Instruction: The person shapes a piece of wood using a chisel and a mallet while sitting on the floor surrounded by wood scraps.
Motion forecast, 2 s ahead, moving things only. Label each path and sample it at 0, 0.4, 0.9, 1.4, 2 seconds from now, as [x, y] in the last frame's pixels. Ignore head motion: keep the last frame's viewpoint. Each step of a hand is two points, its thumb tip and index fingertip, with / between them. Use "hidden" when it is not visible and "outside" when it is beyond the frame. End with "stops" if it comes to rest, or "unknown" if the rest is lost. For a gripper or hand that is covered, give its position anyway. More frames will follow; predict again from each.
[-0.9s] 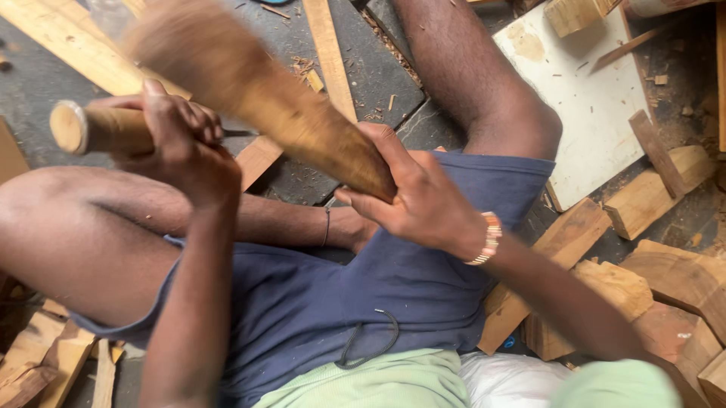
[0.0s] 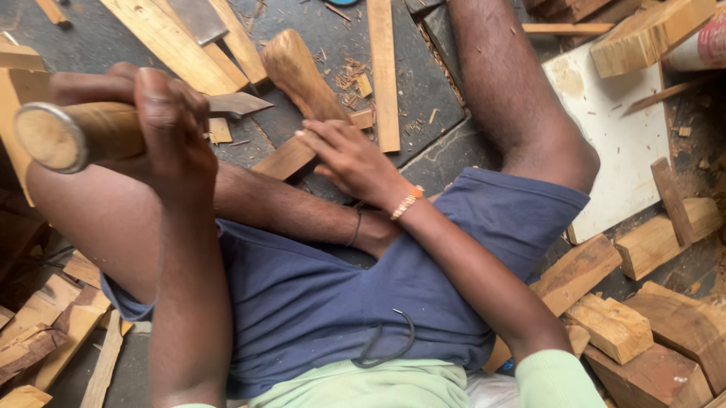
wooden-handled chisel: [142, 125] [129, 136] [116, 146] [172, 146] [152, 101]
wooden club mallet: [312, 93] [299, 81] stops
left hand: [159, 83]/[132, 91] [146, 87]/[120, 100] [135, 89]/[109, 105] [219, 100]/[187, 108] [172, 59]/[161, 71]
right hand: [319, 173]/[299, 133] [301, 162]/[296, 136] [300, 175]/[307, 154] [294, 169]/[298, 132] [332, 140]/[325, 118]

